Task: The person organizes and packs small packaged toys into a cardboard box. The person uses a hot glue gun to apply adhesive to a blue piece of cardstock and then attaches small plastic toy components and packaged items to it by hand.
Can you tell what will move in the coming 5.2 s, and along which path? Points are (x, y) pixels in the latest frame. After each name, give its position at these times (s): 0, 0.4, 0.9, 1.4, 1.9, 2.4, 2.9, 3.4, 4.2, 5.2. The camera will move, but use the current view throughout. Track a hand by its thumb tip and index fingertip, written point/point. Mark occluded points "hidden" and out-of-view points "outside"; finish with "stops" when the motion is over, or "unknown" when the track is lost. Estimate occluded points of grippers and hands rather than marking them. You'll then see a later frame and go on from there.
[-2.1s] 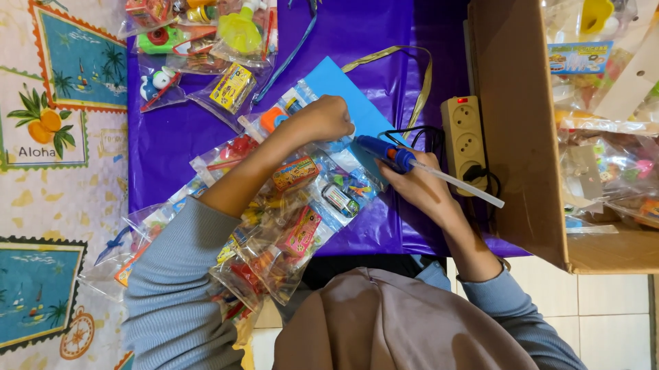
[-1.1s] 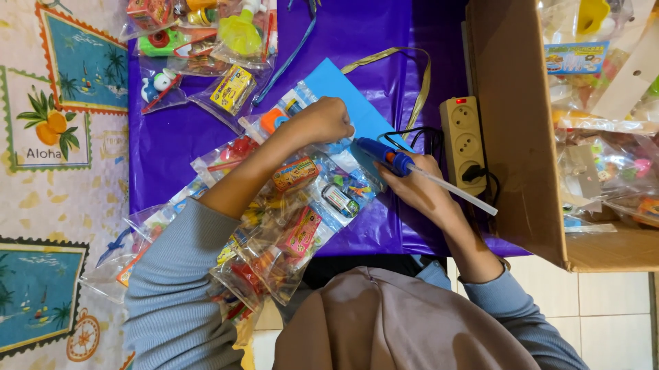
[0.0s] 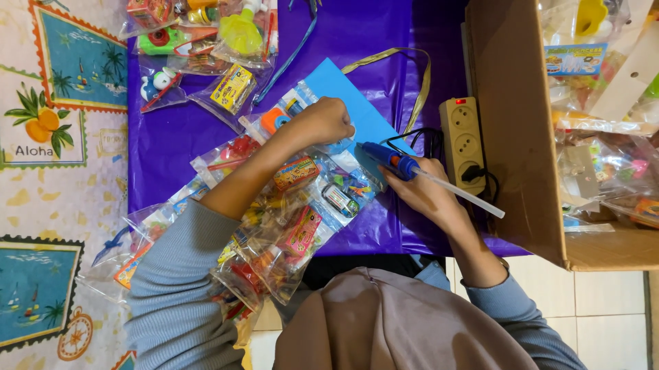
blue hot glue gun: (392, 160) (394, 161) (391, 153) (418, 156) (417, 161) (416, 161) (414, 165) (415, 170) (397, 167) (395, 169)
packet with blue toy camera: (335, 149) (335, 150) (334, 155) hidden hidden hidden hidden (316, 146) hidden hidden
left hand: (348, 132)/(341, 130) (349, 131)/(342, 128) (349, 134)/(342, 139) (350, 151)/(343, 151) (344, 160)/(346, 140) (345, 159)/(349, 138) (346, 171)/(349, 150) (354, 160)/(357, 148) (348, 149)/(348, 150) (350, 149)/(350, 150)
right hand: (383, 169)/(401, 183) (384, 171)/(400, 182) (380, 170)/(397, 174) (407, 176)/(425, 175) (405, 179)/(418, 179) (408, 179)/(420, 179) (403, 179)/(413, 179) (402, 182)/(413, 184) (388, 178)/(403, 183) (385, 180)/(403, 187)

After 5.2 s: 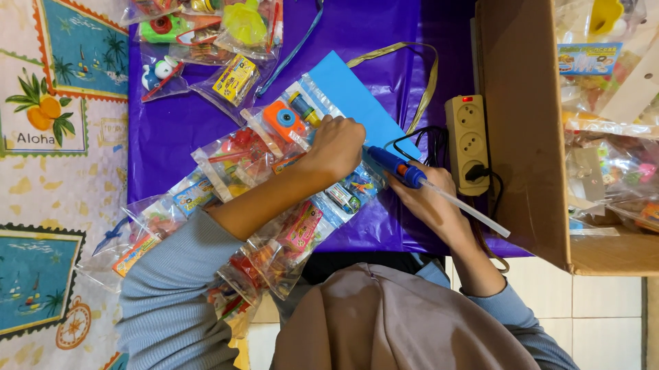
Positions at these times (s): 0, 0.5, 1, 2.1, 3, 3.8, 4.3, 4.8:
blue hot glue gun: (397, 166) (399, 168) (400, 169) (401, 152) (428, 162) (443, 149) (428, 149) (392, 147)
left hand: (353, 146)/(353, 146) (353, 145)/(352, 147) (354, 145)/(352, 147) (349, 161)/(354, 157) (345, 174)/(362, 153) (346, 172)/(359, 156) (353, 172)/(360, 154) (368, 214)/(375, 179)
right hand: (387, 178)/(405, 185) (386, 178)/(406, 189) (389, 179)/(408, 191) (395, 170)/(412, 169) (414, 174)/(424, 172) (416, 191)/(410, 158) (409, 180)/(398, 175) (415, 168)/(397, 135)

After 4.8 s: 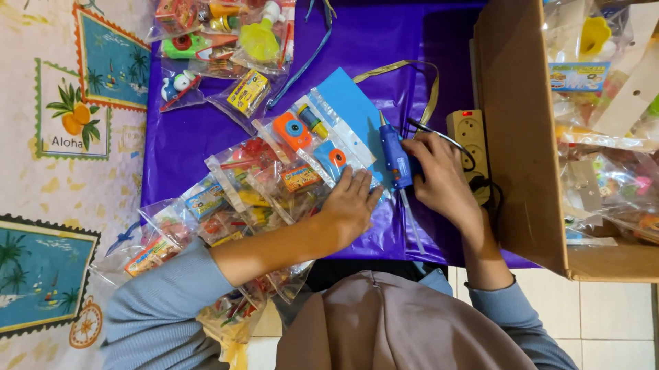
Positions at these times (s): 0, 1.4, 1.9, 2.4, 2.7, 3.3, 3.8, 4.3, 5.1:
blue hot glue gun: (396, 156) (411, 158) stops
toy packet with green label: hidden hidden hidden hidden hidden hidden (592, 171) (567, 171) (559, 129)
left hand: (372, 222)/(380, 187) (365, 150)/(349, 146) (356, 158)/(348, 145) (351, 154)/(349, 145) (359, 153)/(349, 142) (447, 165)/(461, 134) (528, 200)/(579, 139) (507, 209)/(568, 153) (463, 132)/(515, 93)
right hand: (419, 177)/(402, 145) (367, 193)/(359, 165) (374, 193)/(362, 165) (370, 194)/(364, 171) (370, 198)/(366, 174) (450, 230)/(443, 209) (613, 182)/(619, 184) (572, 233)/(545, 207) (602, 225)/(572, 181)

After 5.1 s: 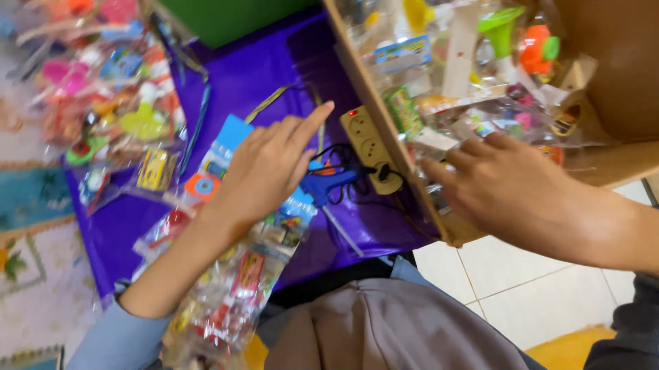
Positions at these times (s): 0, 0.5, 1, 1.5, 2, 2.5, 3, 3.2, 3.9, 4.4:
toy packet with green label: (405, 113) (405, 113) (405, 113) (405, 113) (405, 113) (425, 133) (463, 153) (474, 152) (401, 136) (376, 144)
left hand: (310, 151)/(327, 107) (269, 191)/(282, 161) (200, 211)/(199, 182) (321, 221)/(332, 171) (383, 212)/(416, 158) (385, 207)/(413, 157) (422, 167)/(396, 91) (436, 171)/(403, 61) (381, 157)/(365, 113) (366, 178)/(348, 115)
right hand: (461, 186)/(422, 157) (384, 248)/(350, 230) (374, 217)/(347, 203) (467, 137)/(464, 136) (441, 155)/(414, 146) (456, 172)/(455, 163) (521, 133)/(483, 141) (520, 124)/(490, 162) (433, 156)/(419, 114) (419, 157)/(403, 118)

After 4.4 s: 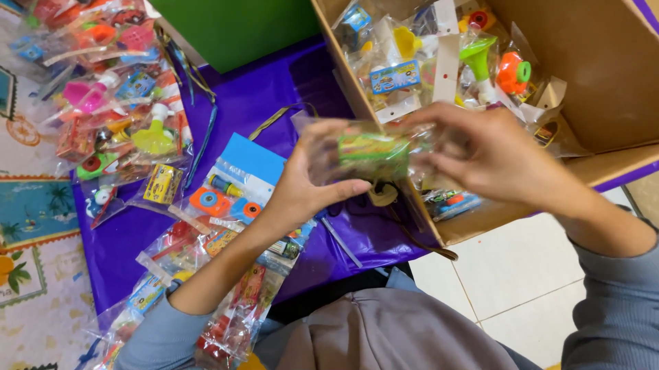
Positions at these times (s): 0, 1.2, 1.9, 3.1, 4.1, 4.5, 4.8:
toy packet with green label: (373, 155) (417, 166) (417, 166) (417, 166) hidden hidden hidden
toy packet with blue label and white header: (395, 79) (419, 86) (356, 223) (296, 301) (301, 274) (288, 255) (272, 259)
left hand: (364, 186)/(347, 130) (329, 150)/(339, 139) (360, 245)/(364, 198) (305, 324)/(286, 283) (310, 300)/(274, 264) (289, 280)/(246, 247) (279, 277)/(241, 250)
right hand: (411, 166)/(396, 132) (426, 122)/(457, 119) (397, 239)/(376, 242) (337, 283)/(297, 289) (343, 219)/(329, 203) (330, 218)/(315, 205) (341, 212)/(311, 196)

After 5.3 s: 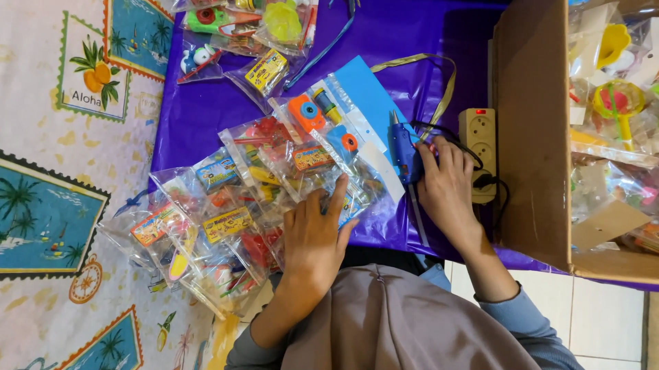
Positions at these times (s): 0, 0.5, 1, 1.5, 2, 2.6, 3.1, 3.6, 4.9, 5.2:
blue hot glue gun: (406, 152) (410, 155) (420, 170) (414, 169) stops
toy packet with blue label and white header: (361, 195) (348, 202) (361, 208) (373, 224) stops
left hand: (355, 216)/(343, 175) (327, 221)/(336, 175) (339, 232)/(351, 190) (352, 244)/(360, 204) (354, 246)/(361, 206) stops
right hand: (429, 177)/(421, 146) (430, 179)/(425, 148) (423, 178)/(426, 161) (416, 174)/(418, 161) (416, 174)/(417, 160) (416, 173)/(418, 163) (418, 173)/(419, 164) (415, 173)/(419, 164) (421, 180)/(423, 171) (419, 179)/(421, 169)

